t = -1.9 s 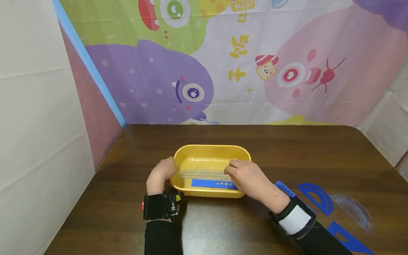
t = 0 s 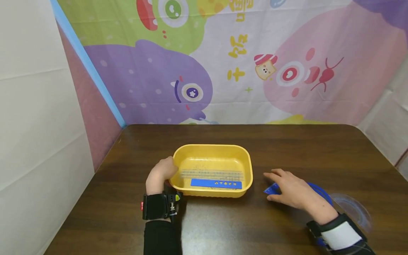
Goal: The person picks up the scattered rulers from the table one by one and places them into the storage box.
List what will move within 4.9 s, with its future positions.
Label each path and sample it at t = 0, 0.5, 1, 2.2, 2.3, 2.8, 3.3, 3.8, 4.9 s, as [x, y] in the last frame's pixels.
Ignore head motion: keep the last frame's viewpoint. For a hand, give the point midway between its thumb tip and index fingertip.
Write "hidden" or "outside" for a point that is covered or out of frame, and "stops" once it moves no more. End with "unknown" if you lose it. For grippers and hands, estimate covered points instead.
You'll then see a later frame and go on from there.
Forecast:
narrow blue set square: [273, 189] [275, 192] [274, 190] [270, 191] [269, 191] [266, 189] [265, 182] [261, 173] [233, 163]
right hand: [261, 183] [264, 188] [266, 191] [265, 188] [265, 188] [263, 186] [263, 177] [260, 169] [235, 160]

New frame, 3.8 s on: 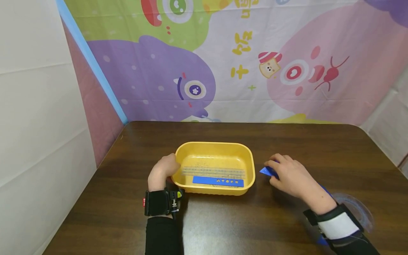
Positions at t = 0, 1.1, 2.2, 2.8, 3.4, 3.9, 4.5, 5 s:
narrow blue set square: [270, 171] [244, 160] [226, 169] [217, 173] [215, 176] [213, 178] [213, 178] [214, 181]
right hand: [263, 168] [237, 158] [220, 167] [212, 172] stops

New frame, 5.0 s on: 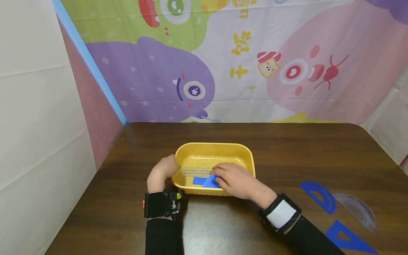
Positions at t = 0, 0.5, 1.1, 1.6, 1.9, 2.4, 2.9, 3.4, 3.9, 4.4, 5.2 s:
blue protractor: [319, 196] [319, 196] [319, 196] [319, 196] [319, 196] [319, 196] [319, 196] [319, 196] [309, 189] [307, 189] [304, 189]
right hand: [211, 174] [222, 168] [237, 165] [258, 164] [267, 167] [281, 173] [289, 178] [295, 182] stops

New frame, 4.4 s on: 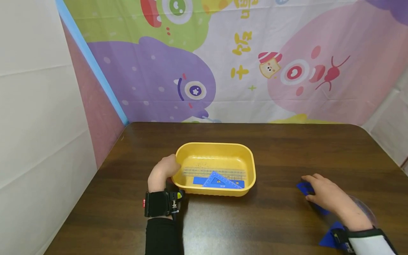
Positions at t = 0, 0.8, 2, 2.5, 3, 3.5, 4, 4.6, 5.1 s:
blue protractor: [307, 189] [305, 189] [262, 158] [241, 155] [228, 164] [226, 172] [225, 180] stops
right hand: [297, 185] [295, 184] [256, 157] [235, 154] [222, 162] [220, 170] [222, 172] [252, 163] [293, 172]

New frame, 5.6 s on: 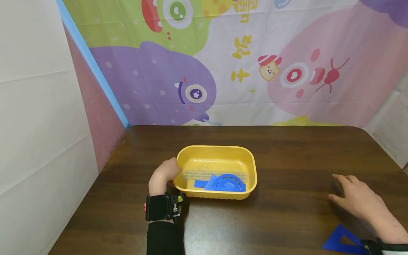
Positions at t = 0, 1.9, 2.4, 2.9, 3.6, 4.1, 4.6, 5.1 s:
clear protractor: hidden hidden [350, 198] [342, 188] [277, 165] [233, 174] [226, 185] [229, 183]

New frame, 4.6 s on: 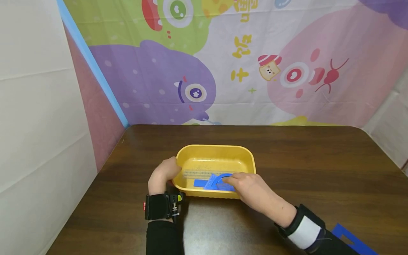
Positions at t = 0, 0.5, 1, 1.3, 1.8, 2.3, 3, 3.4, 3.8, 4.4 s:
wide blue set square: [347, 239] [347, 239] [347, 239] [347, 239] [347, 239] [347, 239] [340, 232] [334, 225] [330, 220] [330, 216]
right hand: [225, 181] [242, 176] [267, 175] [281, 183] [300, 195] [320, 214] [324, 221] [324, 221] [321, 218] [317, 213]

